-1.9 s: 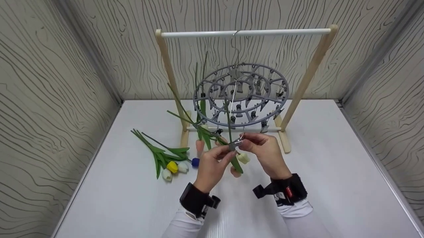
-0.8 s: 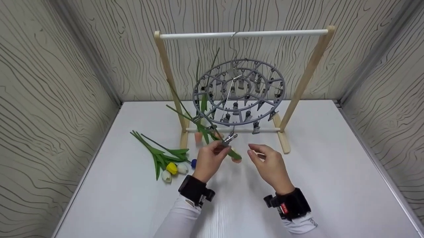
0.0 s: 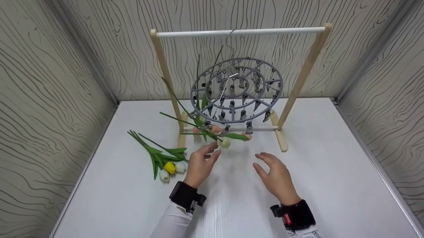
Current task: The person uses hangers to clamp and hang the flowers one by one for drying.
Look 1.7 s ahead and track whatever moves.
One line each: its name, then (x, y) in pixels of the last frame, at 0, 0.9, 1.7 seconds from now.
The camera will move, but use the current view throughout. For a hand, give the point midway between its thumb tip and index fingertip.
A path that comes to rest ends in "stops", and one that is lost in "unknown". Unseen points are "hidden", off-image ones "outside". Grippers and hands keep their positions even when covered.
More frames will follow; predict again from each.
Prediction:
left hand: (224, 152) (155, 156) (155, 155)
right hand: (260, 166) (267, 178) (266, 179)

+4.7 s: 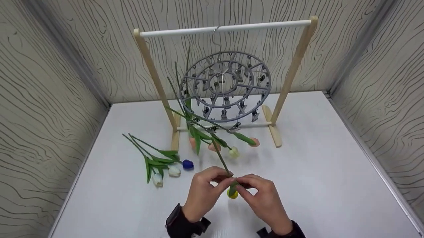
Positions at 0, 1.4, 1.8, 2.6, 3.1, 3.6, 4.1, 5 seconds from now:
yellow tulip: (228, 173) (228, 168) (228, 168) (226, 165) (224, 164) (221, 151) (221, 146) (222, 142)
left hand: (239, 183) (238, 182) (238, 183) (236, 179) (235, 175) (231, 161) (230, 154) (230, 150)
right hand: (238, 189) (267, 142) (266, 114) (256, 126) (249, 135) (240, 140) stops

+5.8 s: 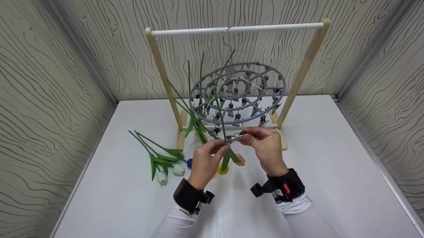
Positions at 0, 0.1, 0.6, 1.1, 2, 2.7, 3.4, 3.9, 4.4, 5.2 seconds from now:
yellow tulip: (226, 142) (225, 144) (228, 143) (228, 142) (225, 143) (221, 140) (212, 134) (216, 133) stops
left hand: (233, 151) (233, 151) (236, 151) (235, 149) (234, 147) (230, 146) (220, 146) (188, 158) (165, 163) (156, 161)
right hand: (247, 138) (247, 138) (244, 138) (244, 138) (244, 137) (240, 139) (250, 151) (267, 164) (273, 175) (269, 175)

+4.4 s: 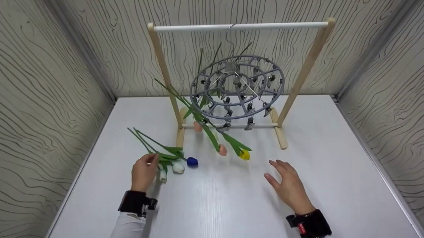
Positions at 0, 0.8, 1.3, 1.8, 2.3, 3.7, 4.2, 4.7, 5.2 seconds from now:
white tulip: (149, 151) (149, 153) (146, 151) (151, 141) (172, 146) (240, 162) (233, 160) stops
left hand: (164, 160) (155, 158) (154, 156) (159, 145) (183, 155) (246, 171) (241, 171) stops

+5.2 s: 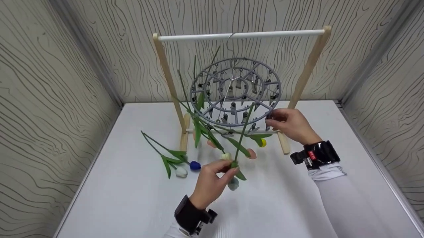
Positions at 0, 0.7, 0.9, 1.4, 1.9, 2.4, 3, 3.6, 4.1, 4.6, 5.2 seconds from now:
white tulip: (235, 162) (229, 153) (227, 149) (222, 146) (225, 143) (225, 142) (225, 142) (220, 139) (220, 139) (258, 121) (258, 121)
left hand: (244, 173) (241, 165) (240, 161) (235, 156) (236, 154) (238, 154) (238, 152) (234, 150) (231, 147) (219, 156) (173, 161)
right hand: (271, 126) (258, 137) (253, 141) (247, 144) (246, 144) (245, 143) (244, 141) (252, 146) (261, 154) (271, 159) (275, 166)

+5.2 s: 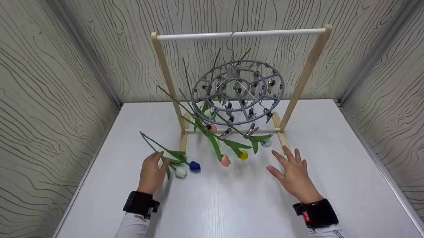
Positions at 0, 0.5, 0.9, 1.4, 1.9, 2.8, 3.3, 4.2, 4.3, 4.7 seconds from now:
pale blue-white tulip: (161, 156) (161, 156) (159, 157) (152, 158) (160, 144) (209, 157) (221, 159) (230, 171) stops
left hand: (172, 161) (157, 157) (161, 161) (157, 156) (164, 142) (214, 158) (227, 163) (235, 171) (236, 174) (239, 178)
right hand: (274, 166) (274, 169) (271, 170) (270, 171) (268, 171) (250, 167) (238, 168) (233, 177) stops

